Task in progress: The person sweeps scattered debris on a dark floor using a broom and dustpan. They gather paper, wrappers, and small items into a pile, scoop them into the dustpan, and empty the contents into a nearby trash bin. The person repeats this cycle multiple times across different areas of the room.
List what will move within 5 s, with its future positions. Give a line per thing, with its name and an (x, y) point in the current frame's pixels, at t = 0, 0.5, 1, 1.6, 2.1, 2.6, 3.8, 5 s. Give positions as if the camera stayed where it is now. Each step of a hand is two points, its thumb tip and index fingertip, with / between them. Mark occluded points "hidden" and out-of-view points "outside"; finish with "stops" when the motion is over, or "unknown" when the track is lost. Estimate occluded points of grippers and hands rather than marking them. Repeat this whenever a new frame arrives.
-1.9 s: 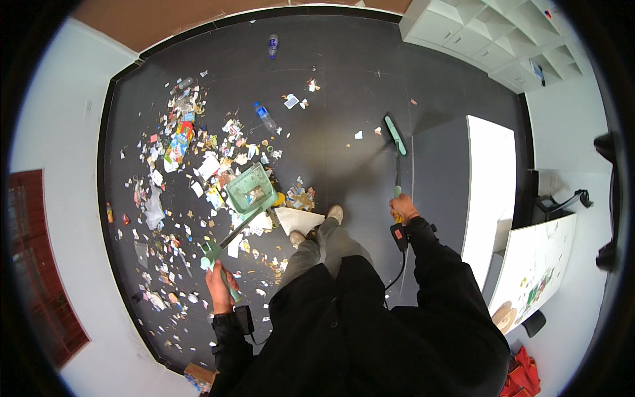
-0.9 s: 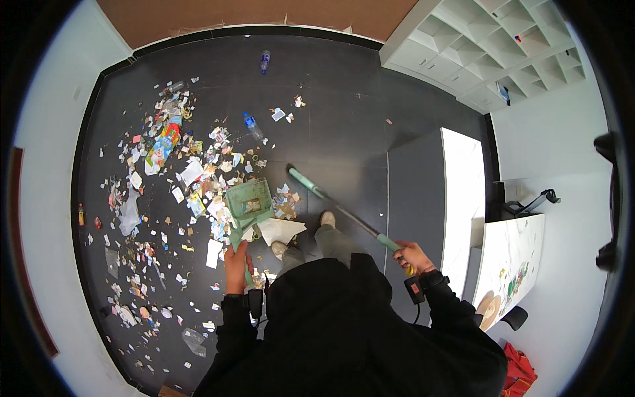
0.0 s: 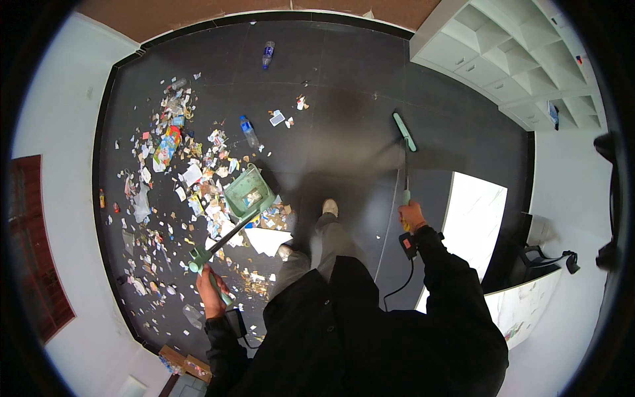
green broom with metal pole: (406, 167) (341, 216) (298, 246) (386, 114) (330, 106) (279, 183) (250, 210) (274, 310)
green long-handled dustpan: (248, 197) (225, 233) (215, 253) (222, 192) (207, 196) (184, 259) (210, 307) (237, 329)
large white paper sheet: (267, 240) (267, 240) (267, 240) (267, 240) (267, 240) (267, 240) (267, 240) (248, 279)
small yellow wrapper: (250, 218) (250, 218) (250, 218) (250, 218) (250, 218) (250, 218) (250, 218) (239, 285)
pile of paper scraps and wrappers: (213, 206) (213, 206) (213, 206) (213, 206) (213, 206) (213, 206) (213, 206) (211, 285)
left hand: (204, 266)/(212, 272) (214, 279)/(218, 284) (220, 284)/(224, 286) (198, 266)/(205, 272) (196, 272)/(204, 277) (198, 300)/(203, 304) (227, 359)/(227, 358) (245, 341)/(240, 336)
right hand: (400, 209)/(402, 209) (355, 270)/(359, 266) (358, 285)/(355, 273) (395, 147)/(394, 149) (342, 148)/(345, 145) (317, 231)/(316, 221) (298, 237)/(293, 226) (322, 345)/(320, 331)

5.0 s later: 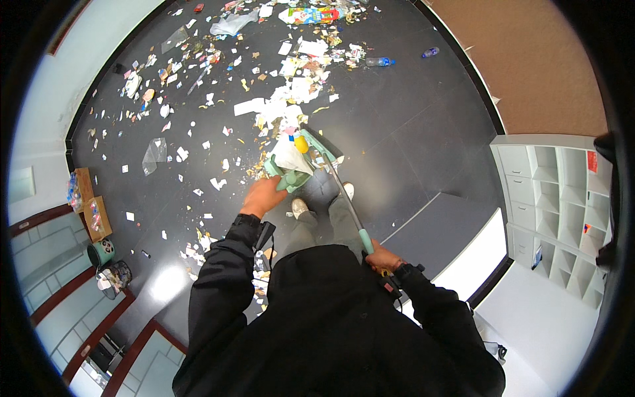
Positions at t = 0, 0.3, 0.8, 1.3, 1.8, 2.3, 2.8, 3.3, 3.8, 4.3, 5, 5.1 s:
green broom with metal pole: (341, 189) (335, 197) (344, 202) (378, 159) (347, 195) (344, 210) (367, 186) (353, 136) (318, 134) (323, 162) (318, 189) (326, 180)
green long-handled dustpan: (291, 171) (295, 173) (305, 173) (304, 174) (294, 178) (296, 182) (306, 179) (296, 171) (264, 184) (261, 178) (260, 187) (260, 187)
large white paper sheet: (288, 156) (276, 158) (280, 160) (278, 163) (278, 163) (274, 170) (279, 170) (270, 168) (239, 180) (238, 171) (237, 181) (238, 181)
small yellow wrapper: (301, 145) (290, 154) (297, 157) (302, 152) (289, 159) (285, 172) (291, 170) (279, 165) (251, 179) (249, 173) (247, 182) (249, 183)
pile of paper scraps and wrappers: (285, 114) (288, 118) (288, 118) (288, 118) (278, 123) (281, 126) (281, 126) (281, 126) (272, 131) (270, 153) (256, 187) (257, 185)
left hand: (284, 192)/(278, 184) (288, 197)/(281, 189) (297, 202)/(289, 198) (294, 202)/(287, 197) (295, 212)/(288, 208) (287, 228)/(279, 225) (283, 225)/(276, 223) (267, 230)/(261, 231) (253, 240)/(247, 240) (250, 215)/(245, 212) (251, 235)/(246, 234) (250, 238)/(246, 237)
right hand: (367, 259)/(367, 244) (370, 268)/(368, 250) (389, 273)/(384, 252) (405, 221)/(402, 206) (398, 252)/(390, 236) (404, 271)/(393, 249) (418, 255)/(414, 231) (387, 194)/(381, 176) (357, 179)/(348, 163) (372, 214)/(363, 189) (393, 238)/(382, 214) (401, 234)/(390, 208)

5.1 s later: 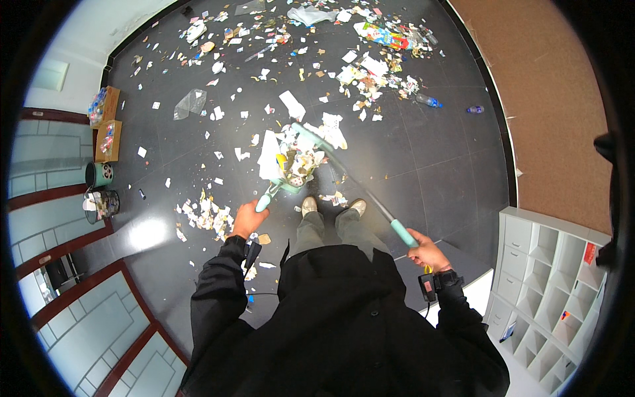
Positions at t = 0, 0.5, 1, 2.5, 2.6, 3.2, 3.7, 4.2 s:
green broom with metal pole: (357, 183) (365, 160) (346, 197) (385, 145) (373, 144) (273, 111) (201, 98) (151, 95)
green long-handled dustpan: (294, 167) (296, 174) (308, 169) (336, 126) (326, 127) (217, 117) (151, 125) (113, 127)
large white paper sheet: (269, 156) (272, 164) (283, 157) (290, 118) (283, 124) (201, 129) (154, 146) (121, 160)
small yellow wrapper: (281, 161) (284, 167) (295, 159) (308, 115) (300, 120) (207, 119) (151, 134) (111, 141)
pile of paper scraps and wrappers: (302, 159) (303, 164) (313, 164) (337, 122) (327, 124) (220, 113) (151, 121) (111, 124)
left hand: (266, 210)/(260, 208) (275, 209)/(270, 206) (295, 201)/(289, 199) (296, 201)/(288, 200) (289, 200)/(281, 200) (206, 183)/(205, 189) (155, 175)/(158, 181) (117, 167)/(121, 174)
right hand: (409, 254)/(405, 229) (386, 219)/(386, 200) (382, 266)/(380, 240) (443, 225)/(436, 197) (439, 221)/(430, 194) (367, 151)/(350, 129) (277, 83)/(259, 76) (202, 50)/(195, 54)

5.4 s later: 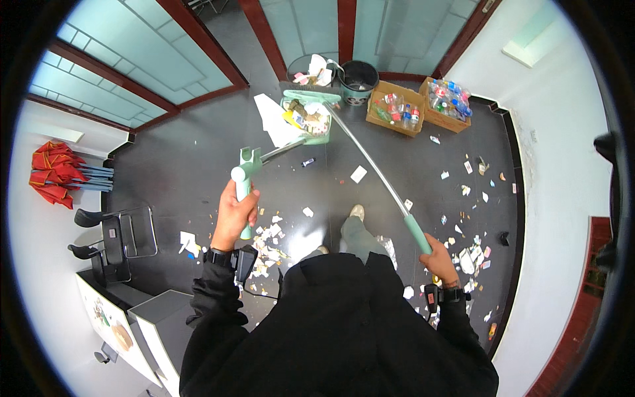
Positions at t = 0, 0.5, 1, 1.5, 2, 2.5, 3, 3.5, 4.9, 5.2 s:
green broom with metal pole: (366, 156) (361, 86) (360, 72) (382, 69) (405, 67) (414, 72) (413, 74) (407, 78) (422, 82) (412, 84)
green long-handled dustpan: (306, 121) (307, 38) (302, 29) (318, 29) (323, 25) (326, 21) (332, 18) (336, 27) (348, 31) (352, 34)
large white paper sheet: (274, 120) (281, 27) (288, 17) (322, 18) (335, 21) (348, 28) (351, 33) (353, 41) (372, 49) (377, 50)
small yellow wrapper: (291, 118) (294, 30) (297, 23) hidden hidden hidden hidden hidden hidden hidden
pile of paper scraps and wrappers: (311, 117) (294, 65) (299, 65) (299, 71) (313, 74) (330, 87) stops
left hand: (258, 192)/(253, 187) (302, 98)/(293, 94) (312, 90)/(310, 80) (330, 94)/(331, 85) (335, 89)/(338, 83) (332, 86)/(335, 82) (341, 85)/(341, 83) (348, 90)/(350, 87) (358, 87)/(359, 85) (369, 96)/(371, 95)
right hand: (422, 256)/(422, 235) (415, 166)/(410, 152) (409, 138)/(402, 128) (442, 134)/(432, 124) (460, 138)/(452, 129) (465, 146)/(458, 137) (465, 152)/(457, 142) (465, 153)/(460, 139) (489, 162)/(484, 144) (473, 165)/(469, 148)

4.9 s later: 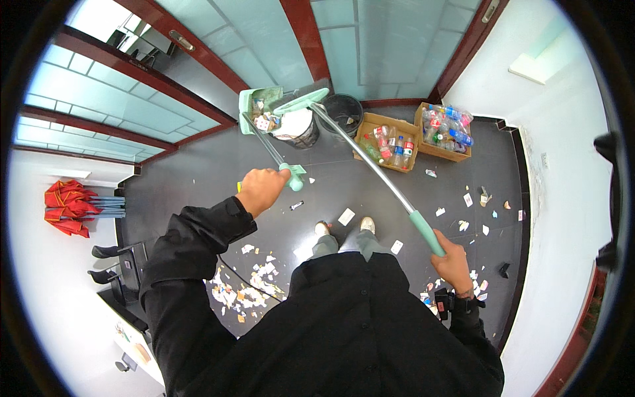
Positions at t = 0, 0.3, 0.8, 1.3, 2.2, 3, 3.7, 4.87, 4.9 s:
green broom with metal pole: (361, 153) (348, 157) (381, 168) (389, 167) (401, 172) (295, 229) (233, 343) (205, 384) (205, 386)
green long-handled dustpan: (260, 111) (270, 109) (286, 105) (293, 114) (294, 139) (259, 301) (262, 383) outside outside
left hand: (275, 183)/(277, 179) (294, 185)/(296, 182) (300, 183)/(303, 179) (310, 182)/(315, 178) (247, 193)/(244, 172) (259, 358)/(253, 353) (291, 390)/(291, 390) outside outside
right hand: (436, 256)/(436, 230) (417, 255)/(416, 232) (424, 267)/(427, 245) (428, 267)/(431, 246) (446, 270)/(446, 249) (399, 276)/(387, 255) (242, 322)/(241, 320) (191, 374)/(193, 370) (191, 376)/(192, 373)

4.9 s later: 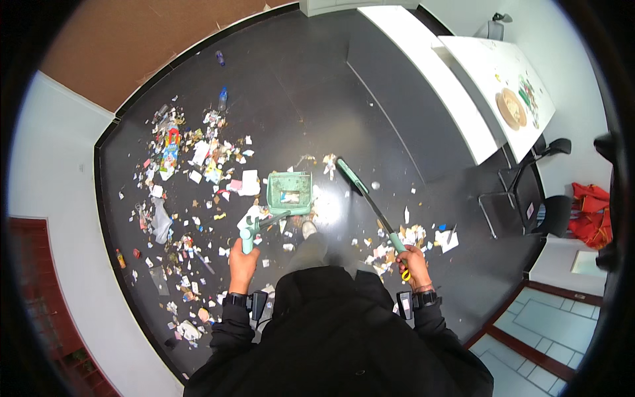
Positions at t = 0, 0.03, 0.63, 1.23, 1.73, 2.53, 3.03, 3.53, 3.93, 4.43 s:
green broom with metal pole: (375, 208) (374, 202) (381, 101) (368, 75) (325, 48) (219, 26) (209, 37) (196, 40) (171, 53) (159, 48)
green long-handled dustpan: (289, 195) (285, 190) (288, 106) (293, 66) (256, 52) (190, 56) (178, 73) (170, 80) (150, 93) (144, 111)
clear bottle with blue label: (222, 99) (222, 99) (222, 99) (222, 99) (222, 99) (188, 42) (185, 46) (179, 44) (218, 80) (218, 80)
left hand: (255, 252)/(251, 247) (254, 244)/(250, 239) (251, 146)/(248, 145) (248, 89)/(243, 90) (228, 76)/(225, 79) (181, 73)/(178, 77) (174, 84)/(171, 89) (169, 97)/(168, 103) (156, 107)/(154, 112) (142, 119)/(141, 122)
right hand: (399, 261)/(398, 253) (399, 252)/(399, 243) (396, 128)/(396, 124) (372, 99)/(373, 101) (341, 62)/(344, 63) (253, 11)/(254, 13) (236, 20)/(238, 21) (223, 25)/(224, 25) (191, 41)/(192, 41) (171, 46)/(173, 46)

